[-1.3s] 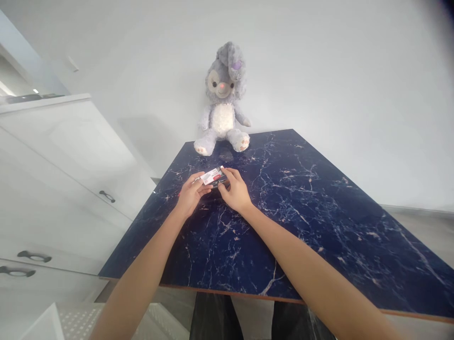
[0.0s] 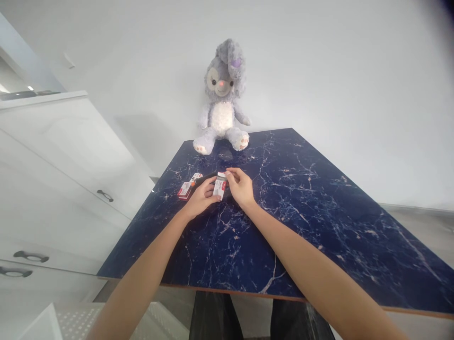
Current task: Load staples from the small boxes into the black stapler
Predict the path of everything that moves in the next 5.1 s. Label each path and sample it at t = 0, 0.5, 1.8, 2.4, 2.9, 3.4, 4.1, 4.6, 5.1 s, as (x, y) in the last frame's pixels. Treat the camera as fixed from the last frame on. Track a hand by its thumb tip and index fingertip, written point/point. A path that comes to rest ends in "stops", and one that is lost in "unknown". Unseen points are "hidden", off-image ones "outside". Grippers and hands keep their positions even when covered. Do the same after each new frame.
black stapler with orange button: (211, 177) hidden (207, 182) stops
red and white staple box: (220, 187) (216, 185) hidden (179, 185) stops
red and white staple box: (184, 190) (184, 190) (184, 190) (176, 187) (169, 188) (162, 190) hidden hidden hidden
left hand: (222, 199)/(220, 177) (219, 192)/(216, 175) (204, 188)/(200, 174) (180, 190)/(183, 181) (178, 180)/(176, 189) (184, 190)/(188, 180) (174, 183)/(174, 182) (183, 185)/(178, 181) (185, 184)/(177, 179)
right hand: (228, 173)/(225, 172) (224, 180)/(219, 179) (220, 189)/(222, 171) (221, 189)/(219, 176) (219, 189)/(219, 175) (214, 195)/(221, 172) (216, 194)/(217, 175) stops

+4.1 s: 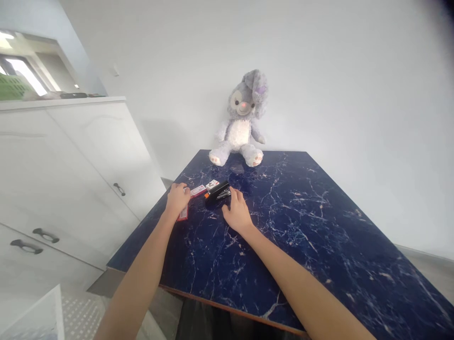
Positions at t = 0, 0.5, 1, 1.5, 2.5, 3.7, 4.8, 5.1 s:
black stapler with orange button: (218, 193) (218, 193) (218, 193) (218, 195) (210, 195) (210, 195) (229, 208) (234, 212)
red and white staple box: (198, 191) (198, 191) (198, 191) (198, 191) (198, 191) (200, 186) (234, 199) (234, 199)
white box with a black picture: (212, 184) (212, 184) (212, 184) (212, 184) (212, 184) (221, 181) (240, 224) (253, 227)
left hand: (188, 188)/(187, 187) (195, 192)/(192, 187) (198, 191)/(191, 185) (212, 205)/(214, 193) (191, 185)/(195, 185) (199, 185)/(201, 181) (228, 218)/(231, 208) (235, 222)/(237, 212)
right hand: (227, 206)/(230, 188) (227, 208)/(227, 190) (226, 206)/(227, 190) (233, 202)/(235, 185) (231, 195)/(229, 179) (226, 193)/(219, 181) (246, 231)/(236, 217) (260, 230)/(250, 226)

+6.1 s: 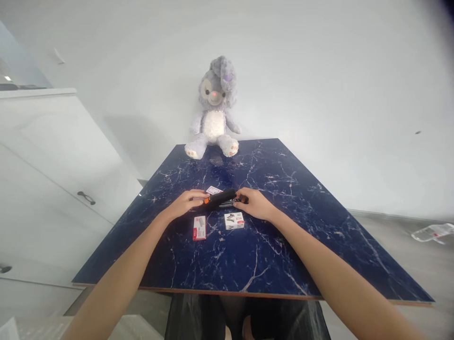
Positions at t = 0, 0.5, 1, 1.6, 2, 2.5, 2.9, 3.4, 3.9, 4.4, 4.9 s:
red and white staple box: hidden hidden hidden hidden hidden hidden hidden (201, 198) (197, 191) (204, 187) (218, 194)
left hand: (204, 201)/(210, 197) (205, 200)/(209, 197) (206, 200)/(210, 197) (207, 201)/(210, 197) (206, 201)/(209, 197) (206, 201)/(209, 197) (205, 200)/(208, 195) (201, 202)/(203, 191) (196, 191)/(195, 183) (199, 184)/(193, 185) (209, 190)/(212, 196)
right hand: (236, 204)/(237, 201) (235, 204)/(237, 200) (235, 207)/(239, 203) (236, 207)/(239, 202) (236, 207)/(239, 203) (235, 207)/(239, 203) (249, 205)/(249, 202) (251, 203)/(253, 203) (243, 196)/(246, 198) (230, 201)/(229, 188) (237, 198)/(223, 192)

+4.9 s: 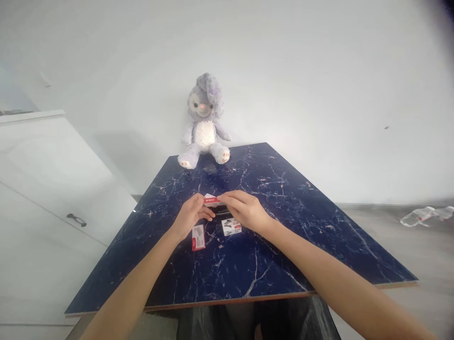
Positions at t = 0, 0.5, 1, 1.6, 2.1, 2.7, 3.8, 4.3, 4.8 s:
silver strip of staples: hidden hidden hidden hidden hidden hidden (235, 184) (229, 191) (225, 195)
left hand: (205, 198)/(208, 204) (208, 203)/(212, 200) (204, 202)/(199, 201) (203, 202)/(202, 192) (203, 201)/(202, 191) (205, 203)/(204, 193) (199, 197)/(198, 190) (208, 209)/(202, 198) (214, 213)/(207, 202)
right hand: (232, 204)/(218, 199) (224, 208)/(221, 195) (225, 206)/(221, 197) (228, 203)/(223, 199) (228, 201)/(223, 201) (227, 205)/(222, 202) (235, 187)/(236, 187) (229, 196)/(231, 193) (226, 200)/(227, 196)

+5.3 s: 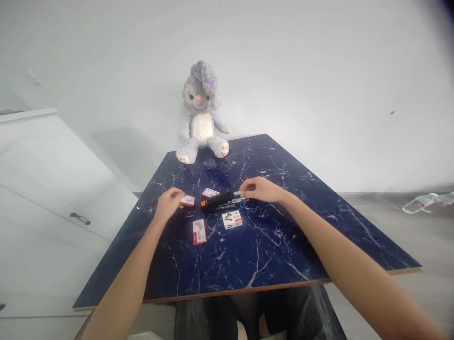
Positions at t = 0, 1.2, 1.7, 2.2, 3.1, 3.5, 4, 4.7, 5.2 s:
black stapler with orange button: (217, 202) (215, 202) (216, 202) (216, 202) (215, 202) (215, 203) (214, 203) (227, 202) (227, 202)
left hand: (184, 194)/(184, 194) (208, 211)/(210, 198) (208, 211)/(209, 196) (209, 211)/(209, 196) (208, 212)/(209, 196) (209, 211)/(209, 198) (209, 211)/(210, 199) (217, 209)/(221, 201) (209, 207)/(211, 209)
right hand: (242, 195)/(241, 193) (251, 196)/(249, 195) (242, 201)/(241, 198) (238, 201)/(241, 201) (236, 201)/(247, 201) (236, 202)/(247, 202) (235, 202)/(246, 202) (235, 188)/(250, 194) (234, 186)/(244, 201)

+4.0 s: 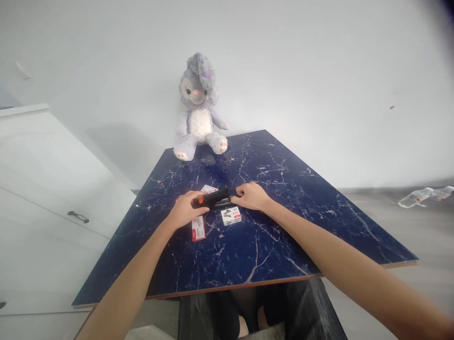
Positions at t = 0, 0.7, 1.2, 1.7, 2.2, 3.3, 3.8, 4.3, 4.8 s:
black stapler with orange button: (213, 199) (226, 198) (226, 198) (222, 199) stops
red and white staple box: (209, 189) (209, 189) (209, 189) (209, 189) (209, 189) (209, 189) (205, 195) (199, 199) (211, 206)
red and white staple box: hidden (184, 200) (184, 200) (184, 200) hidden (211, 208) (209, 215) stops
red and white staple box: (199, 229) (199, 229) (199, 229) (204, 221) (212, 220) stops
left hand: (208, 208)/(209, 196) (216, 206)/(220, 198) (207, 204)/(210, 206) (204, 233)/(205, 218) (202, 199)/(201, 195) (212, 222)/(212, 190) (205, 197)/(207, 193) (200, 207)/(199, 185) (214, 221)/(213, 189)
right hand: (234, 198)/(245, 199) (234, 185)/(249, 190) (232, 183)/(243, 198) (231, 184)/(227, 197) (232, 185)/(226, 198) (230, 188)/(227, 201) stops

